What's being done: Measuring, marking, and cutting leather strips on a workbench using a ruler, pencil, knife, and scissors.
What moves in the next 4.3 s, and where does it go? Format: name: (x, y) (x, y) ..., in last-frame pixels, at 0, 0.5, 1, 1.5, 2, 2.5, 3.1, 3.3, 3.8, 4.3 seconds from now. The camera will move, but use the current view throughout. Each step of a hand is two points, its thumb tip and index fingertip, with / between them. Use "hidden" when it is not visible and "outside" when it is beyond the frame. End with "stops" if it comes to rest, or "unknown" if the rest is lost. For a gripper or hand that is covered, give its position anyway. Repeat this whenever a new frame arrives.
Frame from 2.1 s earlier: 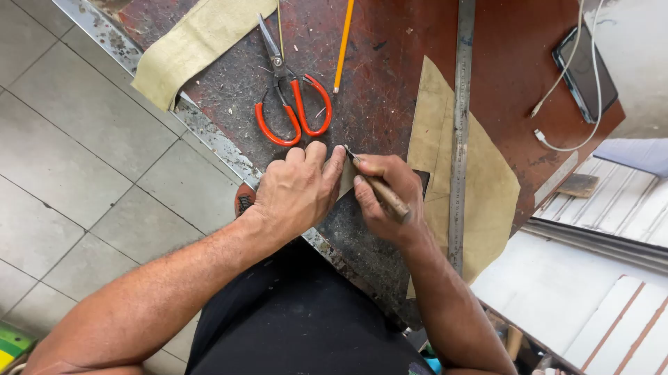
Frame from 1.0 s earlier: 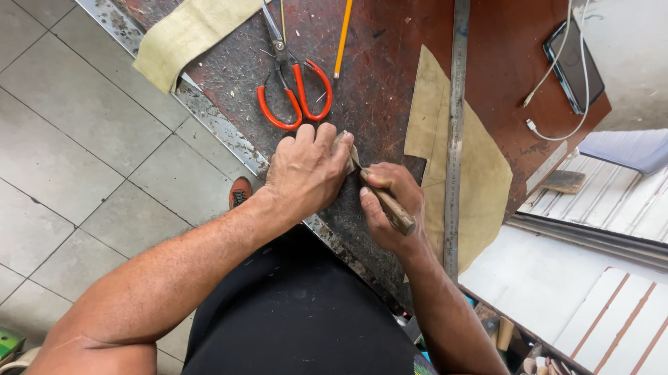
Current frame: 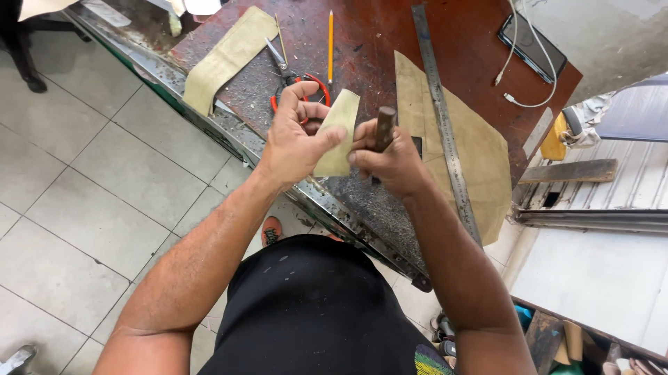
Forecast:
wooden-handled knife: (384, 129) (397, 123) (384, 122) stops
red-handled scissors: (289, 79) (289, 79) (289, 79) (301, 85) (243, 154) (169, 310) (92, 351) (78, 354) (93, 343) (94, 357)
small beige leather piece: (337, 133) (275, 138) (249, 203) (174, 159) (131, 201) (98, 300) outside outside outside outside
left hand: (342, 132)/(317, 89) (275, 136)/(242, 114) (265, 212)/(250, 163) (189, 173)/(184, 158) (150, 202)/(136, 193) (119, 297)/(102, 294) (19, 361)/outside (1, 368)/outside outside outside
right hand: (345, 160)/(354, 140) (352, 131)/(344, 104) (268, 207)/(251, 203) (313, 108)/(312, 99) (242, 177)/(219, 124) (147, 329)/(147, 309) outside/(82, 355) outside/(68, 356) outside/(82, 339) outside/(86, 355)

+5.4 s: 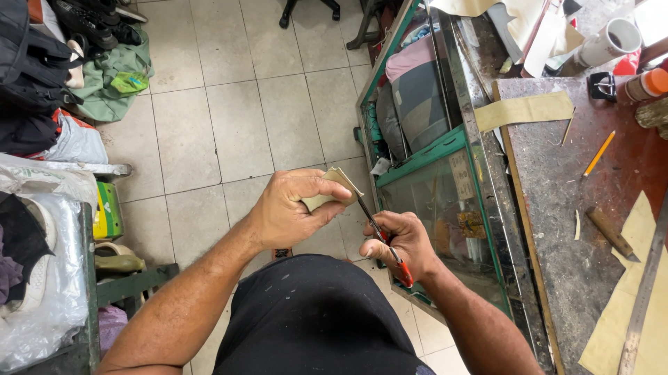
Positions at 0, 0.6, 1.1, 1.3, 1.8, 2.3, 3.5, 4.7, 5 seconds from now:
small beige leather piece: (334, 187) (337, 190) (339, 190) (340, 191) (342, 197) (343, 204) (336, 217) (334, 229) (332, 230)
left hand: (348, 205)/(353, 195) (348, 209)/(352, 200) (345, 209)/(351, 201) (346, 209)/(352, 202) (350, 213)/(357, 208) (351, 219)/(358, 215) (344, 229)/(354, 225) (334, 240)/(351, 238) (332, 242)/(349, 243)
right hand: (360, 249)/(365, 235) (361, 250)/(361, 235) (360, 246)/(361, 235) (359, 248)/(362, 234) (363, 245)/(361, 233) (360, 251)/(360, 235) (357, 253)/(359, 243) (360, 261)/(364, 252) (362, 266)/(363, 250)

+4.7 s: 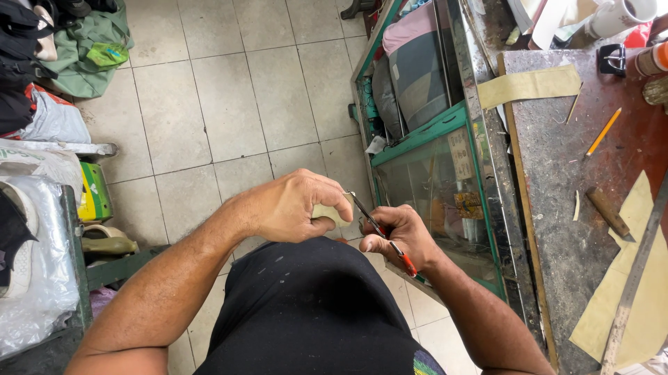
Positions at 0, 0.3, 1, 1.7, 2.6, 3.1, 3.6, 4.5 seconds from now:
red-handled scissors: (382, 233) (382, 233) (384, 234) (392, 239) (377, 187) (366, 175) (380, 195) (497, 293)
small beige leather piece: (331, 213) (329, 214) (324, 214) (324, 222) (338, 152) (332, 159) (358, 149) (502, 136)
left hand: (331, 224)/(349, 222) (329, 226)/(347, 227) (325, 228)/(344, 229) (314, 232)/(339, 237) (340, 159)/(345, 139) (335, 126)/(334, 118) (359, 135)/(375, 101) (501, 137)/(510, 137)
right hand: (358, 245)/(361, 236) (360, 250)/(361, 233) (362, 250)/(364, 238) (370, 259)/(375, 247) (354, 185)/(362, 175) (334, 177)/(349, 165) (349, 193)/(369, 180) (492, 283)/(509, 279)

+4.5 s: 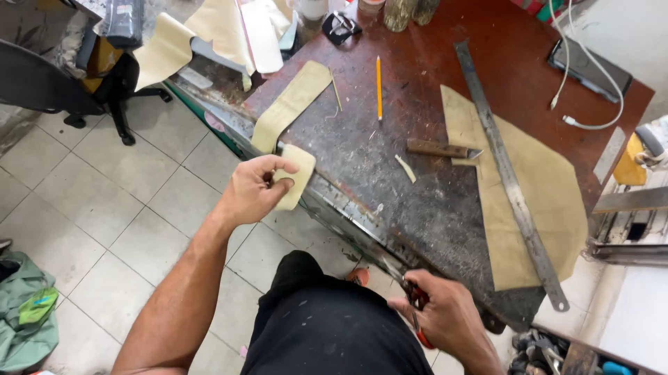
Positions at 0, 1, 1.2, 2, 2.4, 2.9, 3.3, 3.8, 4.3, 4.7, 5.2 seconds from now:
wooden-handled knife: (443, 150) (443, 150) (443, 150) (443, 150) (443, 150) (440, 123) (426, 139) (295, 95) (285, 88) (302, 85) (299, 87)
red-handled scissors: (414, 297) (359, 160) (347, 132) (350, 137) stops
small beige leather piece: (293, 176) (307, 90) stops
long steel ruler: (505, 172) (505, 172) (505, 172) (489, 165) (506, 187) (491, 186) (473, 180) (474, 161) stops
large beige leather sheet: (522, 193) (522, 193) (522, 193) (522, 193) (505, 191) (509, 160) stops
left hand: (286, 182)/(294, 176) (346, 111)/(352, 95) (331, 122)/(341, 105) (452, 125)/(469, 119) (454, 102)/(458, 107) (444, 141)/(444, 115) (419, 160)/(423, 139) (298, 117)/(288, 96) (292, 112)/(282, 87) (300, 109)/(297, 90) (295, 104)/(296, 89)
right hand: (390, 303)/(406, 282) (363, 160)/(363, 144) (348, 128)/(349, 115) (542, 251)/(541, 235) (550, 303)/(566, 292) (522, 297)/(536, 274) (463, 261)/(479, 231) (372, 156)/(373, 146) (370, 115)/(367, 103) (358, 133)/(363, 123) (440, 180)/(445, 173)

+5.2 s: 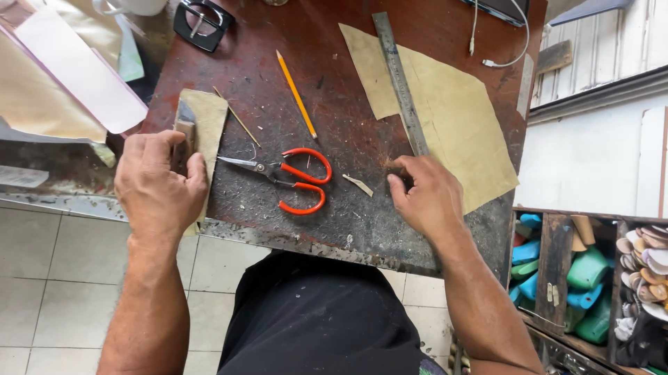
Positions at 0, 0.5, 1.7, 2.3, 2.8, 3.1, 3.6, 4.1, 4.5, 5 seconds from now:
wooden-handled knife: (184, 139) (174, 149) (162, 187) (464, 290) (523, 291) (501, 299) (494, 293) (502, 331) outside outside
long steel ruler: (409, 120) (409, 120) (409, 120) (405, 158) (448, 163) (441, 163) (435, 160) (424, 186) (432, 231) (429, 232)
large beige leather sheet: (444, 112) (444, 112) (444, 112) (444, 112) (437, 128) (445, 120) (449, 120) (455, 127) (454, 124) (460, 134)
left hand: (189, 157)/(180, 141) (178, 176)/(135, 150) (214, 234)/(190, 229) (341, 201)/(336, 191) (415, 164)/(406, 135) (418, 152)/(409, 123) (419, 153)/(411, 123) (433, 139)/(424, 100) (431, 154)/(426, 112) (433, 161)/(424, 119)
right hand: (392, 177)/(393, 165) (326, 231)/(323, 211) (185, 157)/(172, 163) (457, 296)/(463, 276) (511, 305)/(510, 292) (489, 306)/(493, 276) (487, 299)/(488, 263) (491, 327)/(487, 283) outside/(486, 332) outside/(483, 337)

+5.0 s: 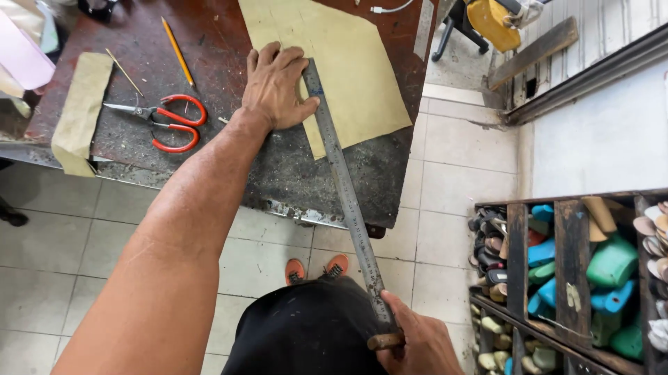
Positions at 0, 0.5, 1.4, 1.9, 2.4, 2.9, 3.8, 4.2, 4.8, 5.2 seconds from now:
wooden-handled knife: (385, 341) (390, 336) (383, 334) (385, 331) (383, 328) (380, 329) (380, 334) (380, 332) stops
right hand: (390, 346)/(387, 289) (387, 341)/(386, 287) (380, 334)/(381, 279) (391, 332)/(384, 279) (369, 329)/(379, 279) stops

